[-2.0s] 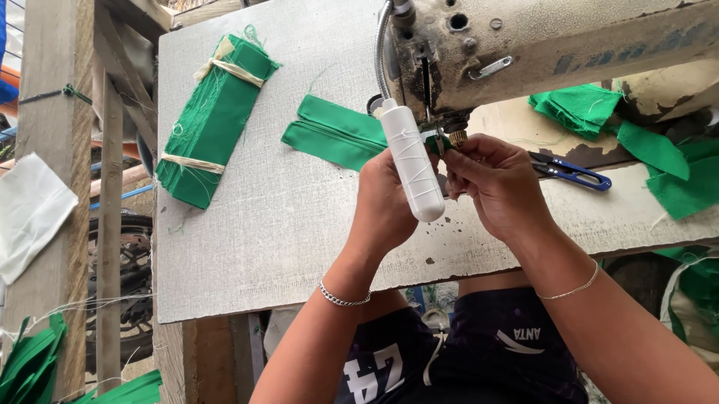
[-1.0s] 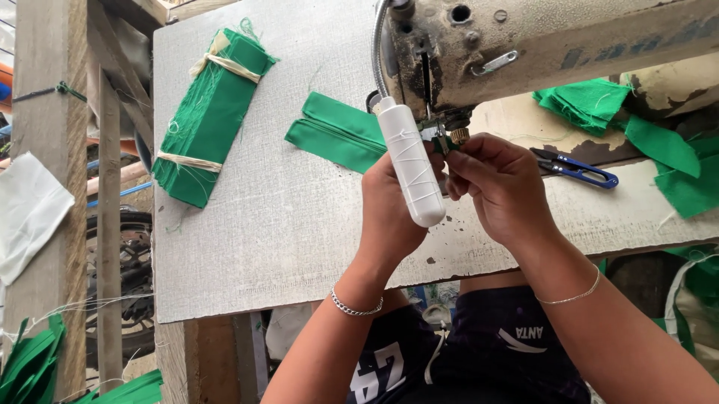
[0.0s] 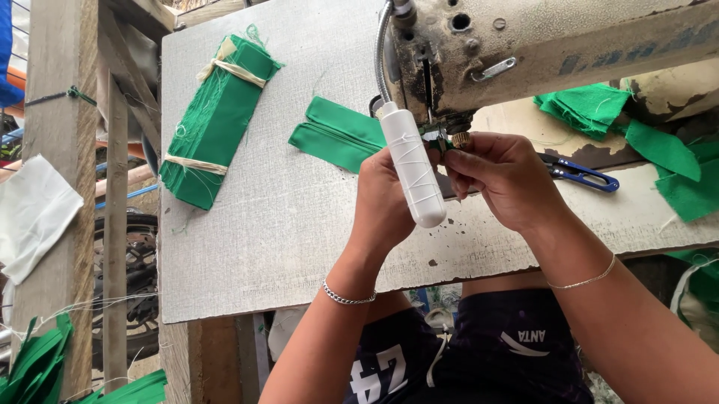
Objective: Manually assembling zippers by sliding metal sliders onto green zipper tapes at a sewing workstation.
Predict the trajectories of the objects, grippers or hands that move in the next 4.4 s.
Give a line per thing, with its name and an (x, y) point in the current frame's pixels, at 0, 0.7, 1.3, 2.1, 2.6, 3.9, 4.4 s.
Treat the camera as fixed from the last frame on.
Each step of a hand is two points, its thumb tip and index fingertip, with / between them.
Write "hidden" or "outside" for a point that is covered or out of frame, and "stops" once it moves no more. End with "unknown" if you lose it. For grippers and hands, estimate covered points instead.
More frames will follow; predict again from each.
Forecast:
green zipper with fabric panels: (359, 141) (361, 141) (360, 144) (376, 153) (367, 143) (335, 183) (304, 207)
left hand: (445, 166)/(438, 166) (444, 166)/(436, 169) (455, 178)/(436, 179) (447, 214)/(445, 230) (408, 138)/(429, 151) (359, 187)/(357, 179) (277, 213)/(279, 237)
right hand: (452, 158)/(447, 163) (450, 158)/(445, 156) (447, 158)/(444, 165) (458, 214)/(448, 221) (464, 173)/(464, 186) (451, 201)/(442, 209) (407, 242)/(419, 248)

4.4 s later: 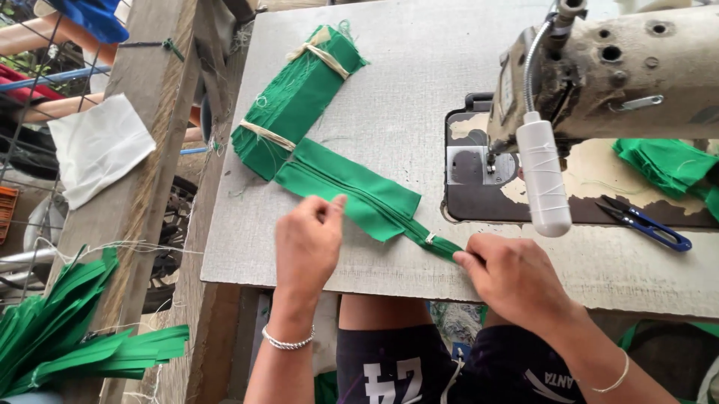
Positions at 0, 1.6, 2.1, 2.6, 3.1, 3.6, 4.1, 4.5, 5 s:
green zipper with fabric panels: (365, 199) (417, 206) (418, 201) (418, 196) (406, 163) (406, 163) (406, 163) stops
left hand: (345, 197)/(338, 222) (428, 279)/(430, 264) unknown
right hand: (462, 255)/(471, 263) (437, 288)/(439, 291) unknown

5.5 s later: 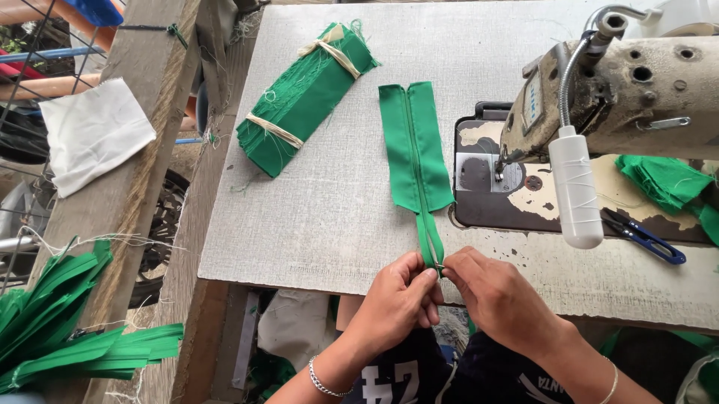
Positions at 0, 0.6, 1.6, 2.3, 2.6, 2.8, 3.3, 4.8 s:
green zipper with fabric panels: (418, 172) (423, 176) (420, 180) (417, 179) (415, 181) (411, 185) (408, 194) (440, 216)
left hand: (434, 272)/(442, 278) (441, 277)/(437, 296) (443, 287)/(426, 306) (442, 292)/(422, 312) (441, 295)/(422, 312) (439, 294)/(438, 307) (431, 296)/(425, 313) (453, 328)/(439, 351)
right hand: (450, 274)/(446, 275) (448, 275)/(446, 277) (450, 282)/(452, 283) (450, 278)/(454, 288) (448, 279)/(453, 289) (452, 279)/(456, 289) (453, 279)/(449, 279) (446, 280)/(448, 281)

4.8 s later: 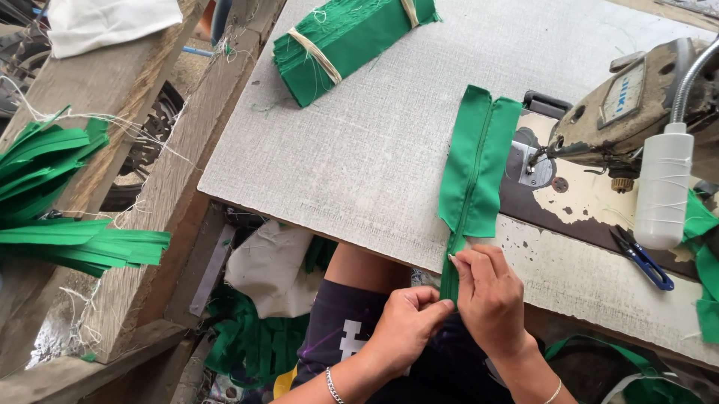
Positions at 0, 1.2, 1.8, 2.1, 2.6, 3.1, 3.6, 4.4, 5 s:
green zipper with fabric panels: (470, 193) (467, 164) (470, 146) (469, 146) (475, 146) (470, 143) (470, 144) (471, 149) (459, 169)
left hand: (451, 303)/(433, 322) (469, 203)/(472, 215) (476, 224)/(475, 227) (474, 222)/(473, 228) (479, 247)/(484, 237) (469, 243)/(475, 232) (461, 230)/(451, 243) (467, 250)/(460, 251) (456, 277)/(455, 285)
right hand: (459, 256)/(460, 258) (485, 265)/(480, 259) (480, 239)/(473, 238) (479, 237)/(471, 237) (489, 240)/(488, 243) (467, 243)/(478, 256) (464, 227)/(465, 251) (470, 255)/(461, 263) (463, 276)/(475, 298)

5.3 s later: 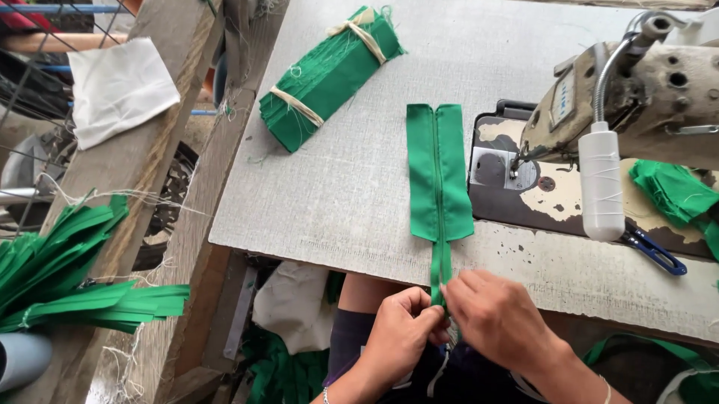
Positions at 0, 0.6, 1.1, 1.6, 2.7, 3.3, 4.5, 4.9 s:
green zipper with fabric panels: (439, 200) (455, 222) (456, 236) (459, 244) (437, 172) (445, 160) (444, 175) (449, 168)
left hand: (443, 312)/(438, 323) (459, 334)/(450, 339) (456, 323)/(470, 306) (464, 304)/(452, 318) (441, 200)/(452, 203) (457, 251)/(458, 259) (446, 266)/(437, 276) (443, 247)/(440, 263)
right hand: (445, 290)/(464, 307) (467, 282)/(456, 275) (468, 311)/(462, 300) (468, 315)/(465, 305) (465, 263)/(458, 262) (467, 256)/(473, 249) unknown

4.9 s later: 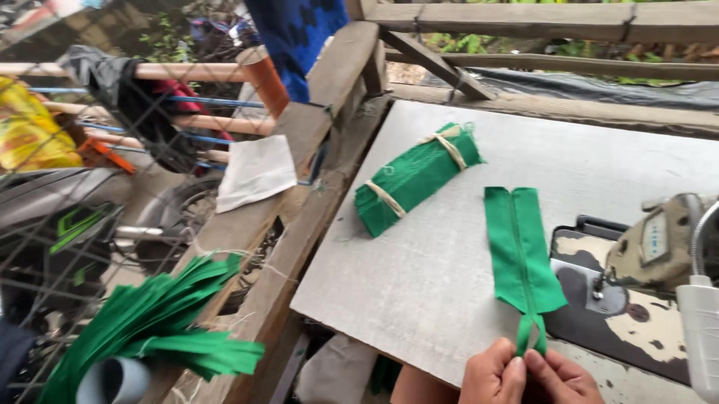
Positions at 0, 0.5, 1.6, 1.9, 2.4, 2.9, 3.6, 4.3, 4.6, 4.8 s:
green zipper with fabric panels: (525, 273) (525, 280) (503, 271) (501, 269) (510, 275) (514, 283) (515, 278) stops
left hand: (518, 357)/(513, 375) (515, 365)/(505, 390) (508, 369)/(505, 379) (506, 367)/(502, 379) (513, 343)/(509, 367) (527, 339)/(523, 358) (524, 330)/(526, 355) (517, 303)/(521, 315) (534, 351)/(535, 362) (526, 350)/(525, 365)
right hand: (530, 357)/(514, 348) (528, 384)/outside (528, 355)/(537, 379) (528, 348)/(534, 372) (537, 354)/(522, 363) (527, 367)/(519, 373) (532, 369)/(536, 394) (524, 378)/(548, 400) (539, 372)/(531, 382) (528, 371)/(532, 389)

